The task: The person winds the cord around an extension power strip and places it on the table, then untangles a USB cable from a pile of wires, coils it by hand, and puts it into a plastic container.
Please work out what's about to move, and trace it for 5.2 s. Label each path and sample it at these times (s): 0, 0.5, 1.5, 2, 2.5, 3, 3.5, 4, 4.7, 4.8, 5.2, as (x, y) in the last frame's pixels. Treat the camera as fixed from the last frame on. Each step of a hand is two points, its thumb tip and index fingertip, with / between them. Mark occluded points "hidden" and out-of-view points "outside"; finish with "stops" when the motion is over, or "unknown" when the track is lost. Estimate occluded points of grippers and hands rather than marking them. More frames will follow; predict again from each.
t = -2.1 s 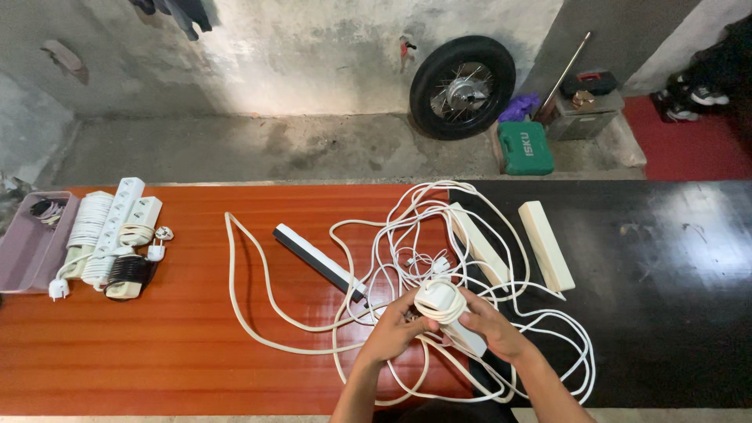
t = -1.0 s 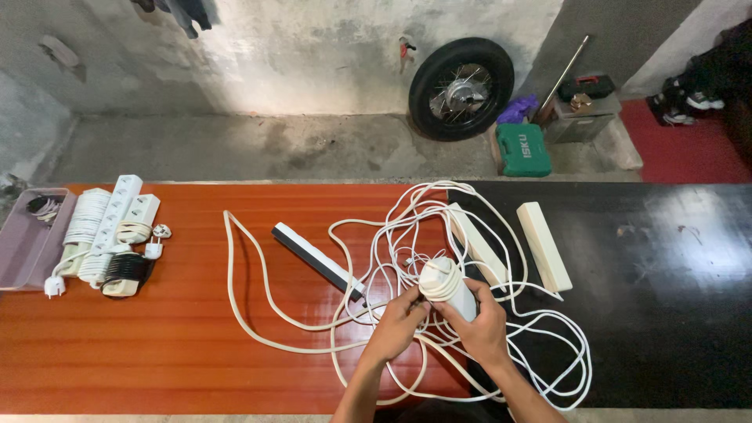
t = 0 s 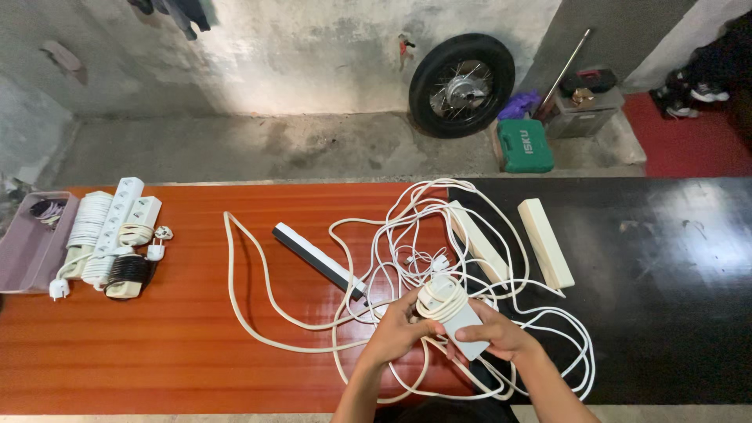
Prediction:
white power strip with wound cream cord: (454, 315) (450, 301) (441, 282) (438, 292) (450, 304) (454, 298) (447, 285) (441, 283) (440, 287) (443, 288) (442, 272)
left hand: (442, 329)/(440, 288) (434, 308)/(435, 293) (436, 300)/(435, 282) (435, 306)/(434, 286) (437, 314)/(440, 295) (431, 299)/(434, 290) (419, 286)/(423, 282) (421, 294)/(426, 277) (434, 290)/(429, 266) (436, 289)/(432, 264) (434, 276)/(433, 255)
right hand: (459, 336)/(439, 312) (446, 320)/(443, 291) (443, 302)/(457, 275) (436, 320)/(446, 274) (459, 328)/(448, 286) (452, 321)/(448, 288) (438, 306)/(452, 272) (433, 302)/(456, 272) (447, 297)/(440, 275) (449, 297)/(440, 276) (447, 285)/(444, 264)

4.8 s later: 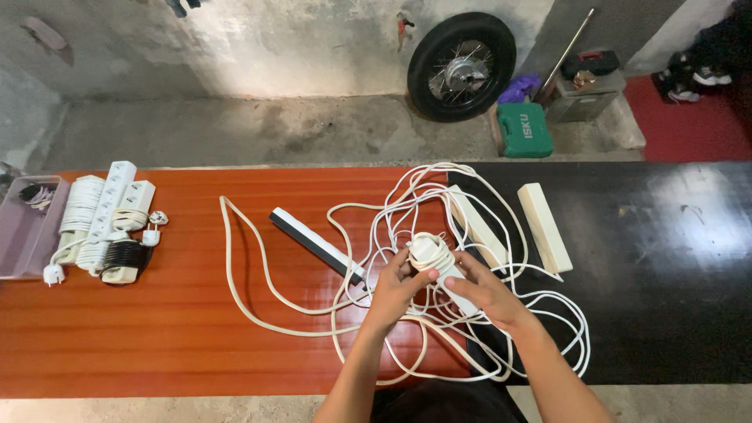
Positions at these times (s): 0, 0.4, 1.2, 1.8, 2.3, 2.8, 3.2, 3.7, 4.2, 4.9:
white power strip with wound cream cord: (442, 271) (441, 256) (437, 256) (436, 253) (455, 274) (464, 292) (418, 272) (352, 269) (333, 260) (311, 252)
left hand: (434, 272)/(431, 248) (433, 259)/(432, 239) (424, 267)/(421, 240) (435, 263)/(427, 235) (449, 278)/(436, 242) (447, 305)/(435, 253) (398, 268)/(401, 246) (351, 265)/(350, 242) (326, 252)/(330, 233) (304, 242)/(314, 225)
right hand: (448, 280)/(438, 260) (446, 269)/(442, 248) (435, 278)/(450, 240) (436, 275)/(461, 241) (493, 255)/(457, 245) (477, 262)/(434, 254) (421, 269)/(434, 233) (361, 273)/(372, 236) (362, 274)/(371, 236) (313, 259)/(329, 214)

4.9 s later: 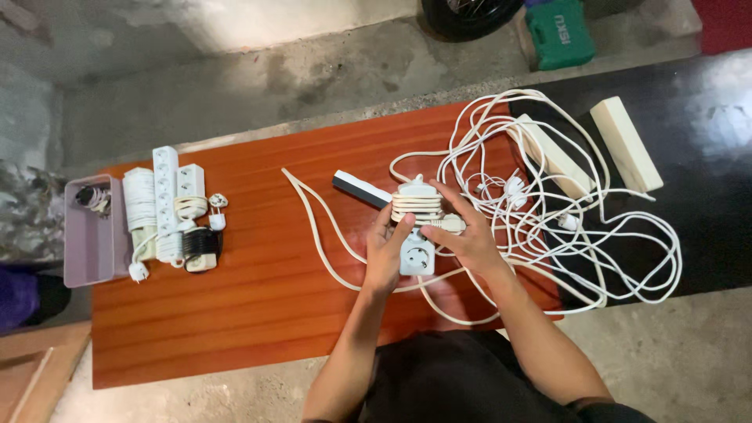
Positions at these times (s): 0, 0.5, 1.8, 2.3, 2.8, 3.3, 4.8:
white power strip with wound cream cord: (417, 226) (393, 229) (299, 236) (213, 254) (207, 239) (167, 236) (172, 280)
left hand: (409, 217)/(410, 197) (392, 224)/(392, 189) (300, 233)/(288, 196) (218, 247)/(208, 222) (214, 242)/(206, 217) (176, 244)/(171, 223) (170, 280)/(164, 266)
right hand: (425, 233)/(431, 185) (401, 233)/(417, 195) (314, 235)/(321, 198) (230, 253)/(242, 217) (227, 236)/(236, 203) (179, 232)/(186, 203) (186, 277)/(199, 256)

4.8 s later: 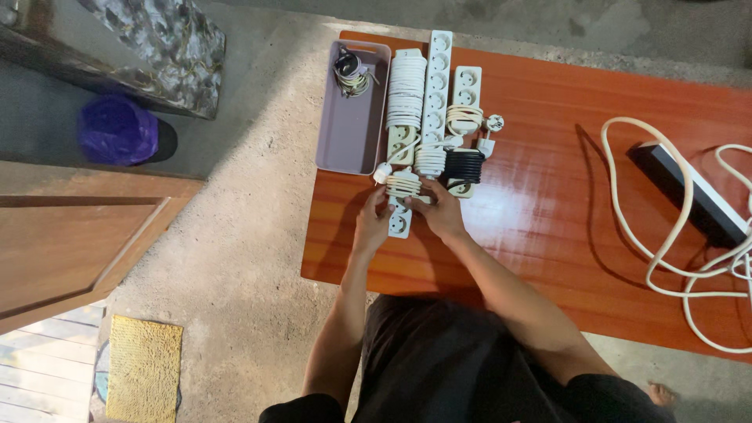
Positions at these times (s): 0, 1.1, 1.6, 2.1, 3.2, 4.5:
left hand: (394, 201)/(385, 182) (423, 198)/(412, 179) (520, 206)/(513, 182) (591, 231)/(582, 205) outside outside
right hand: (409, 201)/(419, 180) (456, 204)/(466, 178) (605, 213)/(603, 188) (672, 225)/(662, 207) outside outside

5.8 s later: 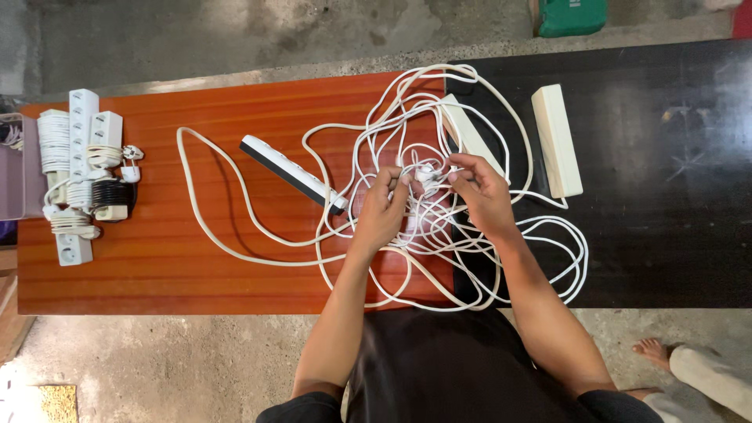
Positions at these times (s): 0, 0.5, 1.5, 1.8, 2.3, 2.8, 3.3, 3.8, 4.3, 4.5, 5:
thin white USB cable: (418, 172) (428, 182) (453, 173) (452, 173) (462, 188) (446, 179) (413, 164) (403, 158) (404, 166) (403, 166) (438, 165)
left hand: (408, 177)/(409, 181) (411, 179)/(416, 180) (405, 187)/(408, 173) (393, 183)/(395, 176) (435, 205)/(428, 169) (427, 173)/(426, 174) (354, 135)/(355, 134) (322, 135)/(321, 138) (321, 149)/(320, 151) (323, 147)/(321, 149) (346, 154)/(347, 157)
right hand: (450, 177)/(448, 159) (451, 193)/(445, 178) (478, 169)/(469, 167) (494, 162)/(473, 168) (454, 183)/(443, 187) (448, 190)/(442, 201) (449, 189)/(436, 186) (474, 173)/(458, 167) (484, 162)/(474, 151) (483, 166)/(476, 152) (510, 152)/(512, 150)

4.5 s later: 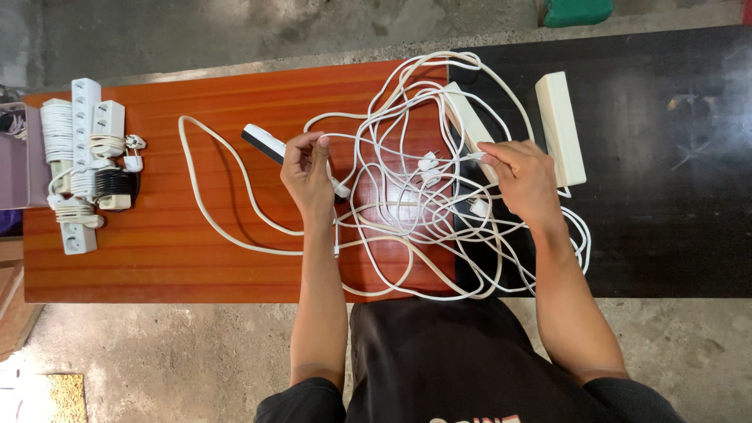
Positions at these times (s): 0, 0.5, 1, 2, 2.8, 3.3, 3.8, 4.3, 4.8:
thin white USB cable: (405, 156) (441, 155) (527, 137) (518, 142) (467, 174) (504, 152) (493, 149) (464, 201) (443, 187)
left hand: (324, 136)/(323, 138) (348, 143)/(349, 146) (393, 177)/(414, 164) (437, 210)/(457, 206) (424, 140)/(435, 128) (468, 196)/(473, 178) (444, 206)/(458, 197) (447, 186)/(458, 186) (419, 178)/(426, 172)
right hand: (487, 156)/(481, 141) (515, 141)/(518, 139) (561, 136)/(566, 118) (539, 136)/(540, 122) (473, 201)/(474, 186) (523, 160)/(540, 142) (496, 163)/(502, 151) (480, 202)/(479, 191) (474, 188)/(473, 176)

